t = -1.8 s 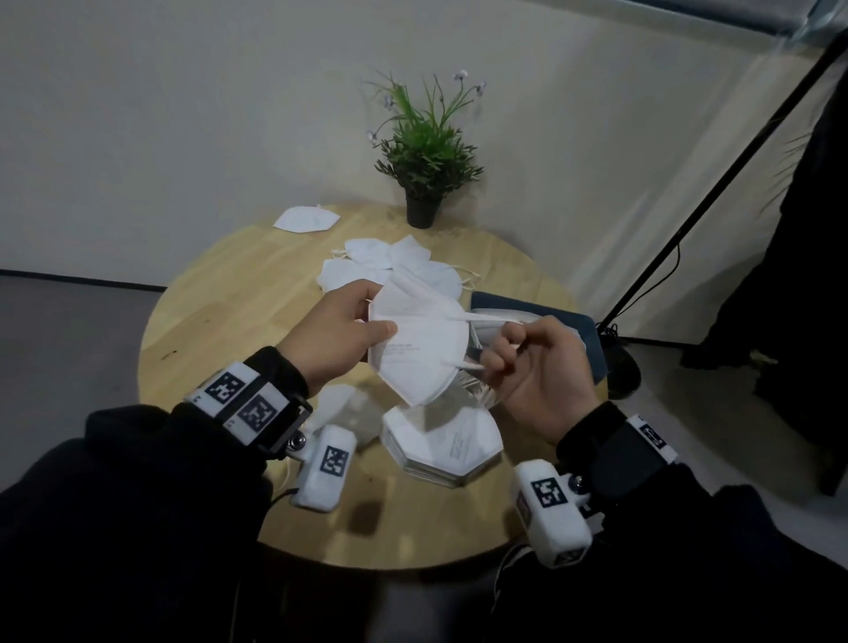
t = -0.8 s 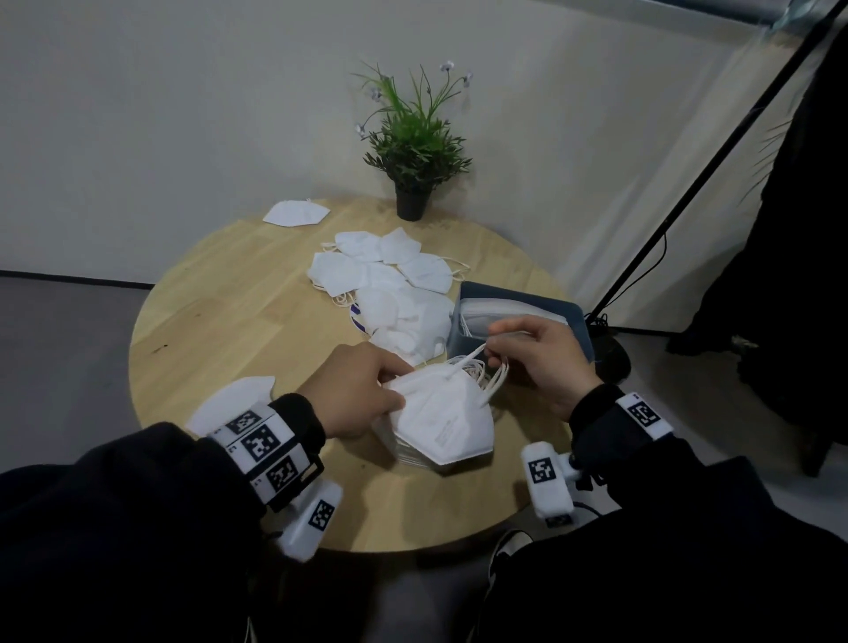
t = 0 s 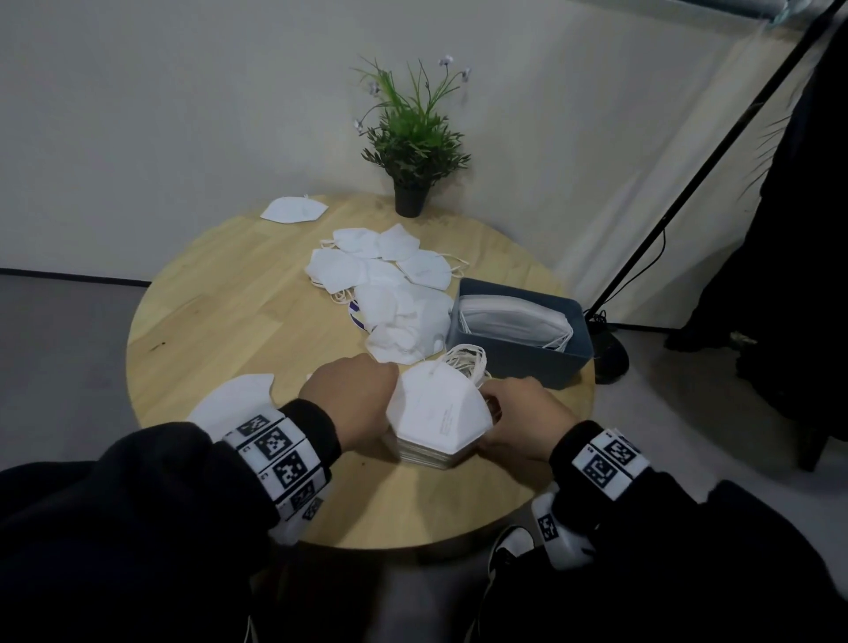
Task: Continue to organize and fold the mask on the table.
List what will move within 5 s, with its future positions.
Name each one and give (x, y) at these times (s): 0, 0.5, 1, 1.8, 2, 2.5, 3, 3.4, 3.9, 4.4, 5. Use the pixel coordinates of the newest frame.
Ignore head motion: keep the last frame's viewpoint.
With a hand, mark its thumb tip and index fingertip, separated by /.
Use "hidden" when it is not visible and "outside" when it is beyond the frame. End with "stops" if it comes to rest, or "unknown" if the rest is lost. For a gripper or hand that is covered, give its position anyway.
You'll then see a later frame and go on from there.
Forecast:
white folded mask: (425, 268) (425, 268) (425, 268) (425, 268) (425, 268) (406, 266) (380, 204) (343, 238) (367, 216) (380, 229) (389, 235)
white folded mask: (355, 240) (355, 240) (355, 240) (355, 240) (355, 240) (355, 240) (355, 240) (359, 234) (365, 225) (380, 235) (389, 240)
white folded mask: (335, 269) (335, 269) (335, 269) (336, 268) (343, 267) (291, 276) (301, 295) (337, 286) (340, 289) (284, 239) (295, 297)
left hand: (380, 414)/(380, 390) (377, 436)/(370, 414) (364, 407)/(365, 409) (351, 265)/(344, 239) (344, 283)/(332, 246) (276, 292)/(278, 272) (288, 297)/(295, 265) (337, 282)/(331, 273) (325, 294)/(318, 283) (251, 221)/(256, 236) (276, 279)/(292, 278)
right hand: (481, 442)/(471, 408) (470, 445)/(469, 426) (469, 458)/(466, 428) (457, 224)/(464, 228) (426, 247)/(445, 243) (418, 277)/(426, 268) (380, 208)/(394, 207) (342, 241)/(357, 242) (374, 212)/(376, 206) (374, 196)/(382, 197) (404, 222)/(402, 216)

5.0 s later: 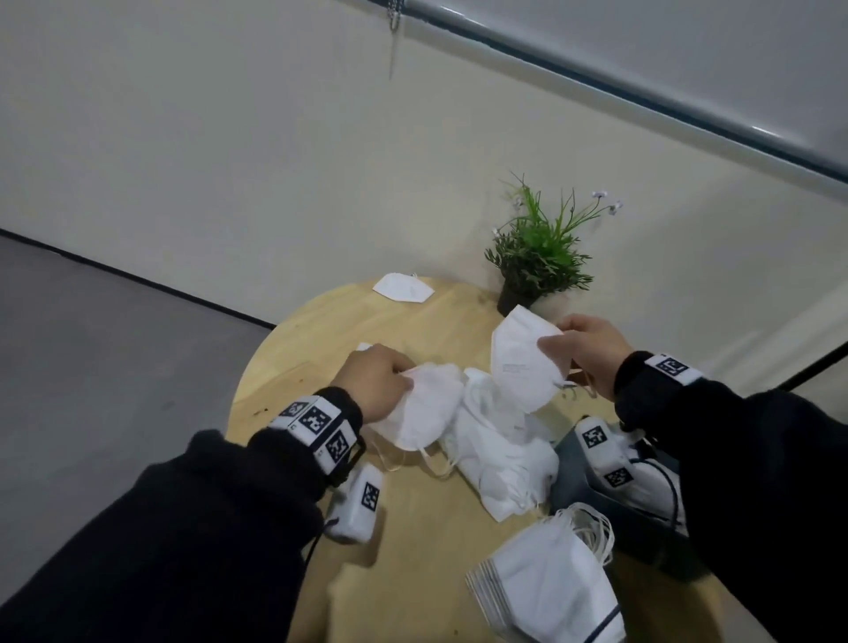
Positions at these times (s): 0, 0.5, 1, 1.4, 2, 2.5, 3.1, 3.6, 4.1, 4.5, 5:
white folded mask: (527, 358) (516, 477) (573, 526) (567, 529) (569, 561) hidden hidden hidden hidden hidden hidden
white folded mask: (421, 404) (545, 413) (571, 508) (562, 518) (560, 547) (554, 577) stops
left hand: (404, 378)/(417, 379) (488, 415)/(512, 414) (531, 469)/(559, 477) (530, 506)/(575, 454) (518, 538)/(533, 515) (507, 601)/(516, 557) (493, 578)/(494, 565) (474, 550)/(485, 556) (482, 538)/(496, 551) (482, 545)/(494, 555) (444, 429)/(441, 405)
right hand: (547, 349)/(548, 344) (545, 446)/(518, 435) (627, 480)/(580, 485) (647, 508)/(664, 521) (642, 508)/(645, 485) outside/(601, 616) outside/(612, 641) outside outside/(609, 642) outside (631, 507)/(624, 507)

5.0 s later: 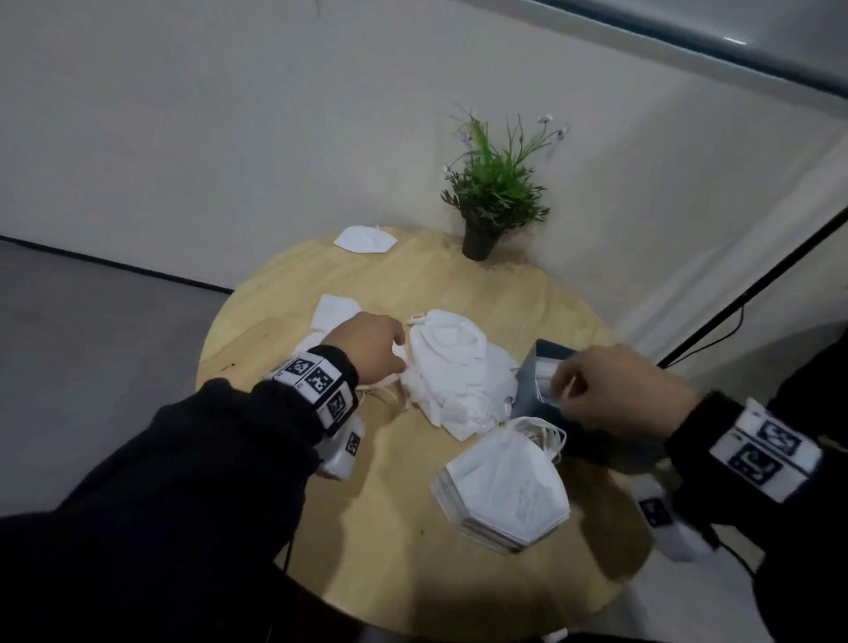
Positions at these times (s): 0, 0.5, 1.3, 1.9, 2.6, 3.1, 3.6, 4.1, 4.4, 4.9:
white folded mask: (387, 365) (387, 348) (328, 253) (327, 251) (377, 282) (418, 272) (508, 363) (512, 354) (492, 362) (486, 394)
white folded mask: (448, 338) (448, 338) (422, 342) (436, 246) (467, 327) (519, 331) (536, 355) (515, 359) (496, 367) (488, 398)
left hand: (402, 363)/(400, 343) (381, 365)/(377, 353) (304, 268)/(322, 228) (313, 230)/(327, 229) (367, 268)/(371, 272) (410, 268)/(404, 246) (513, 359)/(524, 340) (496, 332)/(512, 283) (478, 326)/(497, 311) (452, 365)/(487, 339)
right hand: (564, 407)/(558, 407) (474, 323)/(481, 323) (437, 336)/(446, 331) (434, 234)/(457, 241) (488, 306)/(483, 311) (543, 340)/(544, 337) (538, 369)/(536, 344) (523, 378)/(519, 355) (527, 387)/(528, 387) (565, 398)/(564, 382)

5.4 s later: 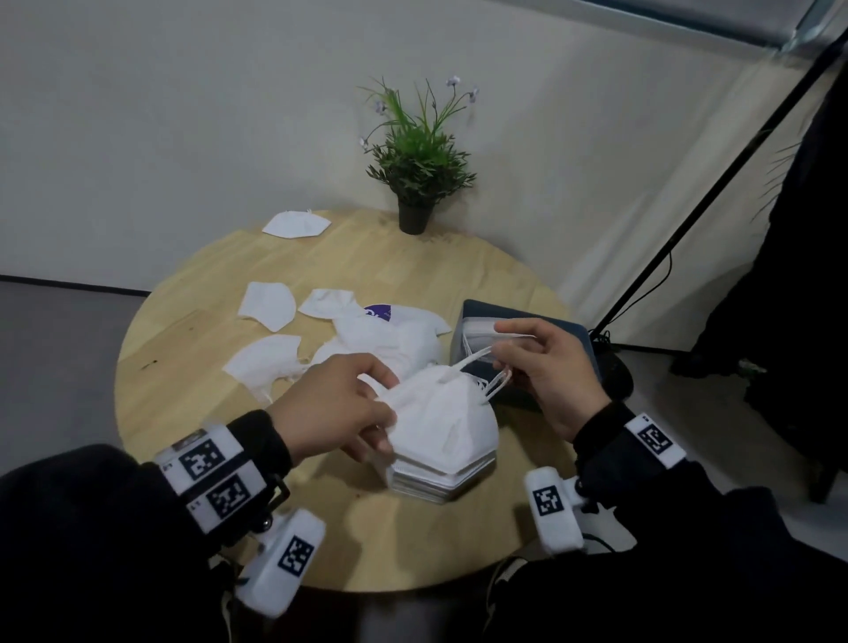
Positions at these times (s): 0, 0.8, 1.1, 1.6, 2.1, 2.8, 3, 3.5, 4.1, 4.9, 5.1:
white folded mask: (439, 418) (434, 437) stops
white folded mask: (347, 353) (347, 353) (347, 353) (334, 392) (320, 375) (470, 247) (480, 237) (462, 234) (440, 290) (436, 299) (416, 306)
white folded mask: (297, 224) (297, 224) (297, 224) (297, 224) (297, 224) (297, 224) (304, 222) (316, 242) (454, 263) (419, 334) (408, 330)
left hand: (389, 417)/(395, 393) (367, 420)/(369, 419) (352, 415)/(354, 423) (333, 367)/(336, 357) (334, 349)/(337, 333) (323, 234)/(321, 228) (289, 232)/(285, 205) (308, 249)/(293, 243) (398, 237)/(419, 233) (387, 290)/(408, 283) (392, 296)/(395, 244)
right hand: (496, 350)/(497, 332) (469, 453)/(466, 431) (477, 484)/(481, 454) (511, 438)/(502, 417) (460, 317)/(464, 307) (486, 272)/(481, 273) (489, 281)/(485, 270) (477, 291)/(475, 285) (470, 289)/(450, 284) (442, 351)/(433, 327) (447, 358)/(429, 344)

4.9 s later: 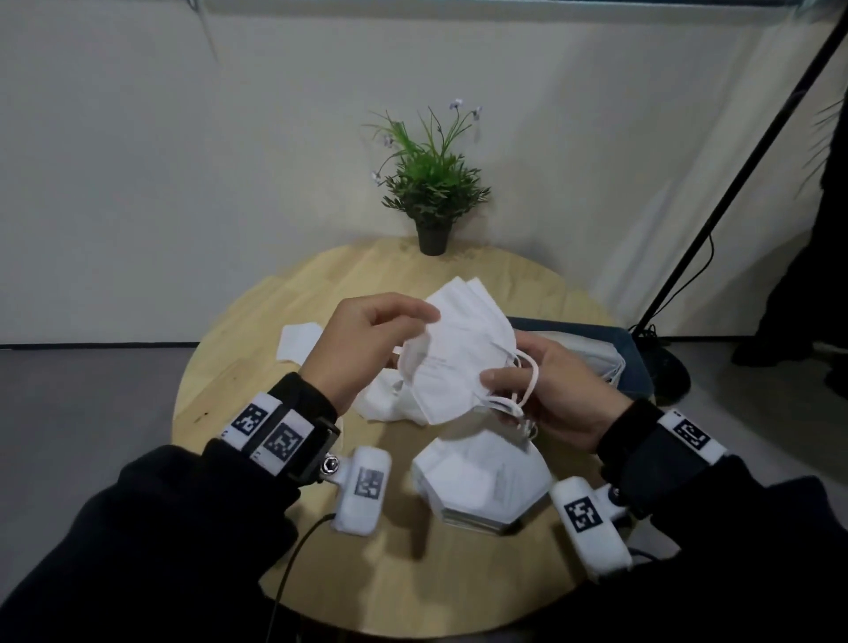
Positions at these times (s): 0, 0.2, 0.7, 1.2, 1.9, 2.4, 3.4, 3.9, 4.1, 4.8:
white folded mask: (464, 345) (447, 351) (434, 351) (447, 362) (475, 458) hidden hidden hidden hidden hidden
white folded mask: (453, 361) (440, 358) (431, 349) (445, 360) (470, 452) (490, 462) (480, 466) stops
left hand: (415, 324)/(435, 314) (420, 329)/(417, 277) (405, 335)/(395, 334) (420, 350)/(407, 340) (418, 439)/(418, 415) (454, 449)/(426, 415) (425, 483)/(414, 465) (407, 484)/(405, 479) (402, 488)/(401, 479) (431, 399)/(433, 364)
right hand: (478, 380)/(466, 354) (484, 385)/(464, 373) (478, 380)/(484, 371) (486, 369)/(491, 365) (517, 366)/(527, 348) (575, 386)/(572, 386) (531, 519)/(533, 479) (526, 514)/(528, 487) (535, 527)/(533, 497) (466, 415)/(456, 412)

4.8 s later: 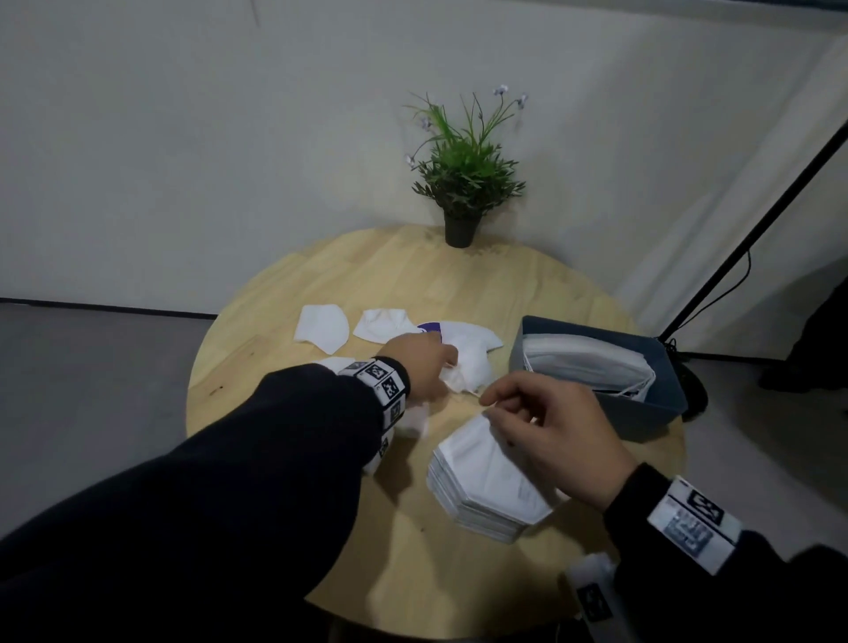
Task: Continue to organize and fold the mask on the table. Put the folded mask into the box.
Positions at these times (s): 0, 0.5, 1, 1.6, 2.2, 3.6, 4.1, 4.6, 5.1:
stack of folded white masks: (488, 484) (488, 484) (488, 484) (488, 484) (488, 484) (488, 484) (505, 474) (513, 433) (492, 434)
white folded mask: (457, 371) (426, 291) (455, 281) (514, 311) (519, 425) (511, 460) (507, 459) hidden hidden
left hand: (450, 394)/(454, 358) (396, 293)/(386, 310) (416, 265)/(413, 266) (450, 310)/(469, 306) (459, 407)/(470, 376) (457, 489)/(449, 456) (493, 460)/(467, 458) (477, 491)/(468, 408) (486, 505)/(471, 418)
right hand: (495, 415)/(486, 411) (513, 364)/(507, 360) (518, 354)/(513, 348) (552, 310)/(514, 323) (592, 355)/(597, 371) (566, 501)/(556, 481) (522, 487)/(523, 479) (521, 500)/(515, 419) (484, 471)/(493, 409)

